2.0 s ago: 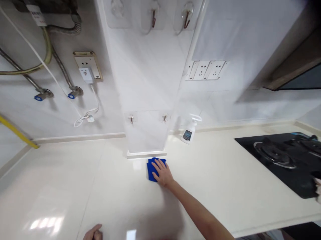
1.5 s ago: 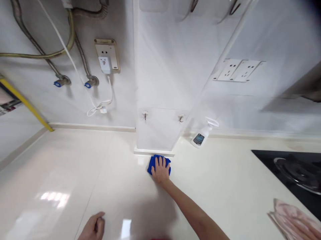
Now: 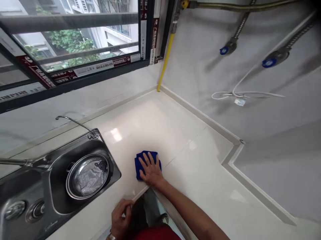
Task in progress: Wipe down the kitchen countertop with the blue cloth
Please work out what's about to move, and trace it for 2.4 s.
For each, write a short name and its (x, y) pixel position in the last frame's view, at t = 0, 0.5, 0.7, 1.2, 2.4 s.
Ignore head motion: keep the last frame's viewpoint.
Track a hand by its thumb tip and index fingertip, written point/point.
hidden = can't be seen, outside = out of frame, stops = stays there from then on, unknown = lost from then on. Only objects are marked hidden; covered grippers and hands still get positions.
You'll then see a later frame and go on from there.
blue cloth: (147, 165) (134, 157) (137, 173) (151, 180) outside
left hand: (130, 204)/(134, 204) outside outside outside unknown
right hand: (140, 171)/(139, 158) (126, 163)/(126, 153) (131, 181)/(127, 168) (146, 186)/(143, 174) outside

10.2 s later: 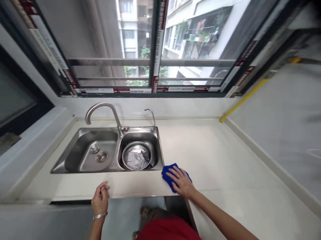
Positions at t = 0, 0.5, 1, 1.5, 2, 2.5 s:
blue cloth: (176, 177) (173, 148) (163, 124) (162, 130) (164, 148) (170, 169)
left hand: (103, 189)/(105, 184) (108, 180)/(109, 179) (109, 180)/(107, 180) (109, 179)/(109, 180) stops
right hand: (173, 184)/(166, 174) (169, 150)/(166, 143) (159, 125)/(159, 121) (157, 132)/(156, 127) (159, 153)/(157, 150) (170, 175)/(164, 168)

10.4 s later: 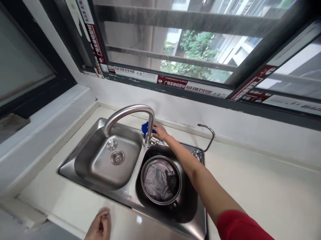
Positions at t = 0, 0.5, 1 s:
blue cloth: (148, 129) (167, 160) (137, 141)
right hand: (151, 134)/(148, 128) (167, 161)/(163, 155) (137, 148)/(134, 138)

